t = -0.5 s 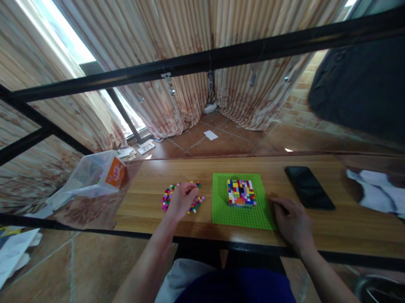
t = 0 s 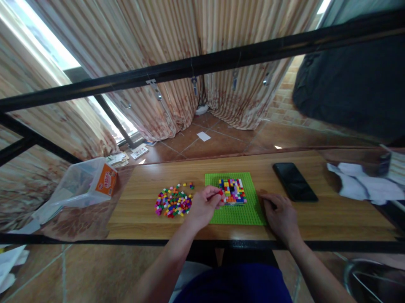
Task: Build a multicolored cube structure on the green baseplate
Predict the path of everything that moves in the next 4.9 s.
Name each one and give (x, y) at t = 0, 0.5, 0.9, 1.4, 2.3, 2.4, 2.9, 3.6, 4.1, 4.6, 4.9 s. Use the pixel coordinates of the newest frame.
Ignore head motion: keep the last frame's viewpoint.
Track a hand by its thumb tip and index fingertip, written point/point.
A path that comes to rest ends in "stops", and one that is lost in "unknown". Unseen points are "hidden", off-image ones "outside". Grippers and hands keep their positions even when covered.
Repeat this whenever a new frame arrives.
small red brick: (221, 193) (229, 206) (229, 211) (231, 184) hidden hidden hidden hidden hidden hidden hidden
left hand: (221, 196)/(223, 195) (233, 210)/(231, 211) (232, 214)/(232, 213) (179, 220)/(180, 219) (147, 196)/(148, 195) (147, 193)/(149, 193) (153, 189)/(156, 189) stops
right hand: (265, 200)/(260, 198) (235, 209)/(227, 203) (234, 212)/(229, 211) (234, 184)/(231, 185) (233, 186)/(233, 187) (234, 186)/(234, 187) (187, 213)/(185, 212) (190, 196)/(189, 196) (158, 215)/(155, 213) (167, 209)/(164, 209) (164, 211)/(161, 210)

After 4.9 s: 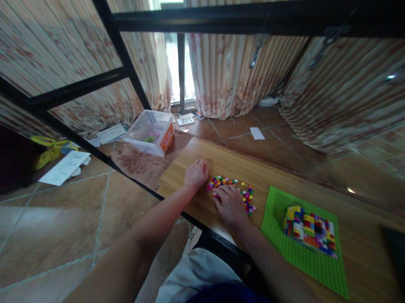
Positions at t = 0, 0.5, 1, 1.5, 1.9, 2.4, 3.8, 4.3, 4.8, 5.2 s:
small white brick: hidden hidden hidden hidden (245, 202) (245, 202) (330, 223) (325, 230) (319, 231) hidden
handful of colorful bricks: hidden (232, 197) (237, 204) (240, 204) hidden hidden hidden hidden hidden hidden
right hand: (215, 196)/(210, 193) (236, 194)/(232, 192) (241, 197)/(236, 198) (242, 199)/(240, 193) (242, 202)/(239, 197) (243, 201)/(239, 199) (339, 228)/(327, 223) (332, 237)/(322, 232) (323, 233)/(317, 229) (326, 234)/(329, 222)

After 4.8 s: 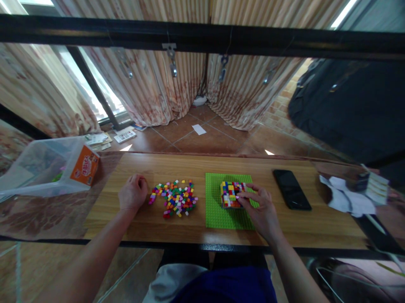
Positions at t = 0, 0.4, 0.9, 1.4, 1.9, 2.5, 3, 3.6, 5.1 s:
right hand: (239, 197)/(238, 195) (242, 196)/(243, 186) (238, 191)/(238, 185) (241, 191)/(240, 184) (205, 220)/(203, 218) (187, 214)/(186, 218) (189, 213)/(186, 216) (186, 212)/(184, 216) (241, 188)/(230, 186)

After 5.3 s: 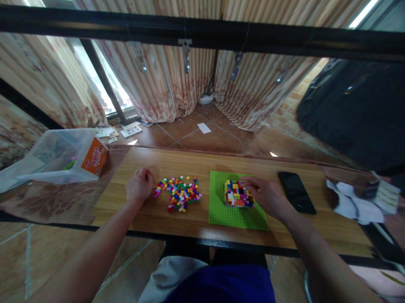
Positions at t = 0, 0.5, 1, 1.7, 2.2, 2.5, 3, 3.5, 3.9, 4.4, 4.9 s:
right hand: (246, 186)/(239, 181) (244, 186)/(242, 178) (243, 187)/(242, 181) (197, 214)/(193, 213) (183, 211)/(184, 213) (194, 214)/(191, 215) (260, 197)/(255, 194) (247, 188)/(243, 189) stops

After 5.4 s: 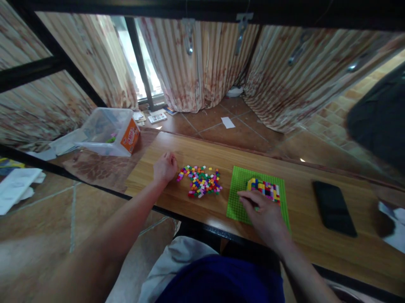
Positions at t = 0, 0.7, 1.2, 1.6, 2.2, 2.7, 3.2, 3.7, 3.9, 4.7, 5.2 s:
small pink brick: hidden (221, 190) (266, 208) (276, 199) (278, 198) (276, 193) hidden hidden hidden hidden hidden
right hand: (243, 198)/(237, 196) (223, 188)/(219, 190) (267, 208)/(265, 206) (277, 199)/(274, 197) (278, 200)/(278, 196) (277, 194)/(276, 194) (276, 194)/(275, 194) (235, 198)/(232, 194) (221, 190)/(220, 186) (267, 193)/(261, 188) (269, 185)/(263, 184)

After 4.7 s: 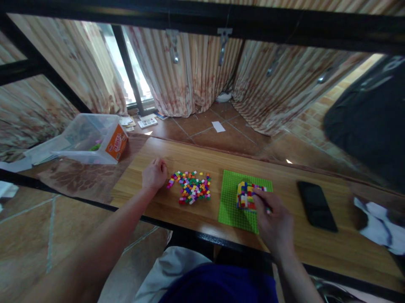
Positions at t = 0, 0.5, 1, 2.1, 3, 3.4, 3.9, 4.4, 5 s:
small green brick: hidden hidden hidden hidden (205, 200) (210, 199) (263, 187) hidden hidden
right hand: (255, 196)/(250, 191) (257, 188)/(252, 186) (259, 188)/(252, 186) (257, 187)/(253, 190) (209, 201)/(209, 200) (212, 201)/(210, 203) (265, 190)/(260, 187) (259, 190)/(252, 187) (259, 189)/(255, 185)

